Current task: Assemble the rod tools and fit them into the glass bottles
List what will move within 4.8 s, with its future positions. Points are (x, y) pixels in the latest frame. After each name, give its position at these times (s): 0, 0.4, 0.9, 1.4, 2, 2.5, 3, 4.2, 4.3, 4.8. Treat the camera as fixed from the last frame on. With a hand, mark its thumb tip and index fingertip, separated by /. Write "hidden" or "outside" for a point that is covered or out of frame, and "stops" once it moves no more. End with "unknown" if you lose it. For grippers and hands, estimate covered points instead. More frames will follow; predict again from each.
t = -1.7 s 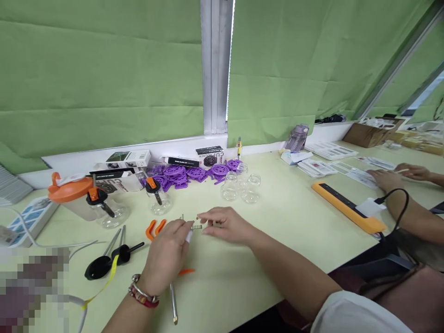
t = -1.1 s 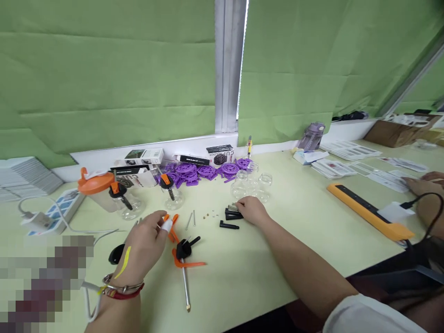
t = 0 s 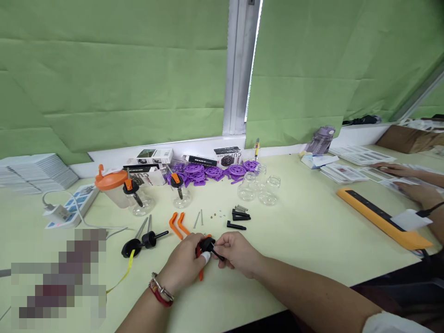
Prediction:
black sprayer cap with metal tube: (207, 246) (205, 245) (201, 263) (186, 226) (214, 200) (212, 208) (210, 214) (198, 235) stops
orange trigger lever: (201, 265) (194, 248) (203, 256) (184, 244) (168, 213) (169, 228) (165, 222) stops
thin metal pin: hidden (209, 234) (212, 223) (203, 213) (204, 218) stops
small brass nozzle tip: hidden hidden hidden hidden (184, 218) (187, 234) hidden (215, 218) stops
left hand: (206, 253)/(207, 249) (200, 253)/(211, 246) (193, 263)/(211, 256) (191, 232)/(189, 220) (170, 216)/(170, 219) (167, 222)/(167, 223) (205, 223)/(204, 207) (196, 233)/(195, 240) stops
right hand: (214, 248)/(216, 250) (206, 234)/(212, 240) (209, 211)/(212, 218) (203, 221)/(204, 224) (219, 205)/(220, 212) (219, 212)/(218, 219) (215, 215)/(214, 225) (212, 215)/(214, 222) (210, 218)/(212, 220) (215, 215)/(213, 217)

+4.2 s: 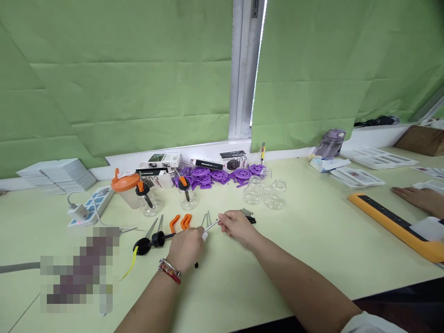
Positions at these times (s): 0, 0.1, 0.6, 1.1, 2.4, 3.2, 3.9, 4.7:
black sprayer cap with metal tube: (203, 235) (203, 234) (203, 233) (152, 215) (153, 231) stops
clear glass bottle: (188, 200) (188, 200) (188, 200) (188, 200) (201, 269) (195, 278) (192, 275) (188, 265)
black sprayer head with orange trigger: (183, 183) (183, 183) (183, 183) (183, 183) (196, 223) (191, 230) (189, 228) (181, 224)
black plastic pump tube: (187, 196) (187, 196) (187, 196) (187, 196) (199, 254) (193, 261) (191, 260) (187, 253)
small brass nozzle tip: (220, 219) (220, 219) (219, 219) (212, 226) hidden hidden hidden hidden
small brass nozzle tip: hidden hidden hidden hidden (207, 202) (221, 213) (219, 214) (214, 223)
left hand: (201, 233)/(201, 241) (202, 233)/(200, 241) (201, 233)/(199, 242) (155, 219)/(154, 222) (204, 223)/(204, 212) (192, 221)/(202, 220) (190, 219)/(200, 219) (180, 216)/(190, 214)
right hand: (217, 217)/(219, 224) (215, 220)/(217, 222) (220, 217)/(218, 218) (218, 228)/(216, 231) (203, 243)/(205, 224) (219, 206)/(222, 214) (217, 212)/(220, 212) (215, 228)/(216, 226)

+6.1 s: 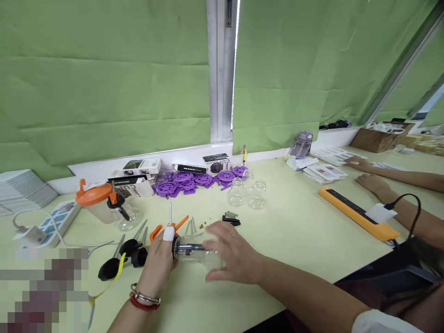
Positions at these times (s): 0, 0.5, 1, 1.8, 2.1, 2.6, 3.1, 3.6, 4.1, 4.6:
clear glass bottle: (204, 250) (204, 245) (203, 250) (286, 189) (273, 187) (268, 184) stops
black sprayer head with orange trigger: hidden (175, 242) (171, 241) (166, 240) (170, 240) (174, 240) (189, 239) (196, 244) (199, 241) (200, 242)
black plastic pump tube: hidden (198, 245) (194, 241) (188, 234) (192, 237) (197, 235) (207, 238) (213, 242) (218, 239) (217, 237)
right hand: (208, 275)/(204, 240) (212, 256)/(207, 227) (215, 276)/(204, 270) (274, 202)/(294, 189) (268, 196)/(281, 188) (273, 192)/(279, 181) (211, 242)/(204, 245) (216, 243)/(213, 236) (220, 241)/(216, 235) (218, 240)/(213, 235)

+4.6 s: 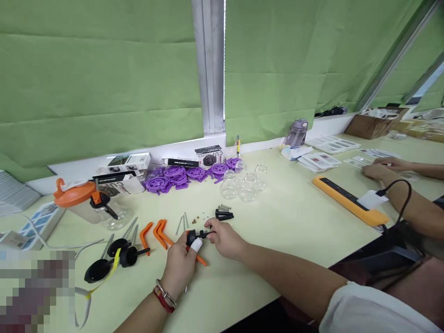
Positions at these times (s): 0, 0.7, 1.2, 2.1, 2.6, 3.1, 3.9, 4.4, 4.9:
black sprayer head with orange trigger: (191, 238) (191, 238) (191, 237) (190, 237) (190, 237) (191, 237) (190, 236) (190, 237) (182, 244)
black plastic pump tube: (209, 232) (209, 232) (209, 232) (209, 231) (209, 231) (209, 230) (210, 231) (210, 231) (208, 241)
left hand: (200, 238)/(198, 237) (199, 237)/(197, 236) (199, 237)/(197, 235) (199, 236)/(197, 235) (199, 237)/(197, 236) (199, 236)/(197, 235) (199, 236)/(198, 235) (198, 237)/(196, 235) (193, 239)/(190, 240)
right hand: (210, 235)/(205, 231) (210, 235)/(206, 232) (209, 235)/(207, 232) (210, 234)/(206, 230) (210, 234)/(206, 230) (210, 234)/(206, 230) (210, 234)/(206, 231) (210, 234)/(206, 227) (207, 245)/(206, 243)

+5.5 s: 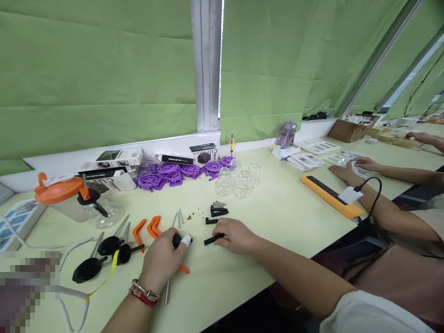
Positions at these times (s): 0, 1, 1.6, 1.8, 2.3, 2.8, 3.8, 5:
black sprayer head with orange trigger: (177, 241) (169, 245) (169, 245) (169, 245) (169, 245) (169, 245) (169, 245) hidden
black plastic pump tube: (213, 239) (215, 226) (216, 228) (215, 229) (218, 224) (221, 213) (223, 220) (214, 226)
small metal spring: hidden hidden hidden hidden (212, 237) (210, 238) (229, 249) hidden
left hand: (186, 237)/(180, 240) (204, 238)/(211, 229) (215, 242)/(215, 230) (214, 244)/(215, 229) (211, 236)/(212, 230) (210, 236)/(210, 229) (216, 255)/(230, 250) unknown
right hand: (216, 242)/(212, 238) (222, 226)/(222, 231) (221, 222)/(221, 227) (220, 222)/(220, 226) (222, 214)/(222, 218) (225, 209)/(226, 216) (229, 214)/(231, 218) (219, 226)/(222, 228)

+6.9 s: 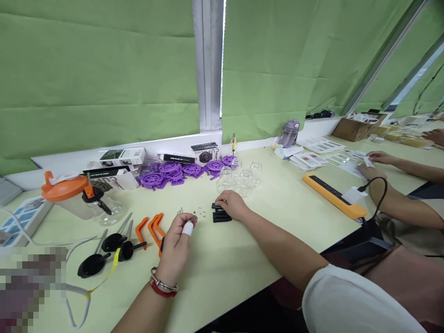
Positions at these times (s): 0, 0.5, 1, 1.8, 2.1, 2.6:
left hand: (191, 225)/(195, 219) (186, 224)/(189, 216) (181, 222)/(185, 216) (185, 223)/(188, 217) (186, 225)/(190, 217) (189, 226)/(193, 219)
right hand: (218, 200)/(216, 203) (213, 194)/(206, 192) unknown

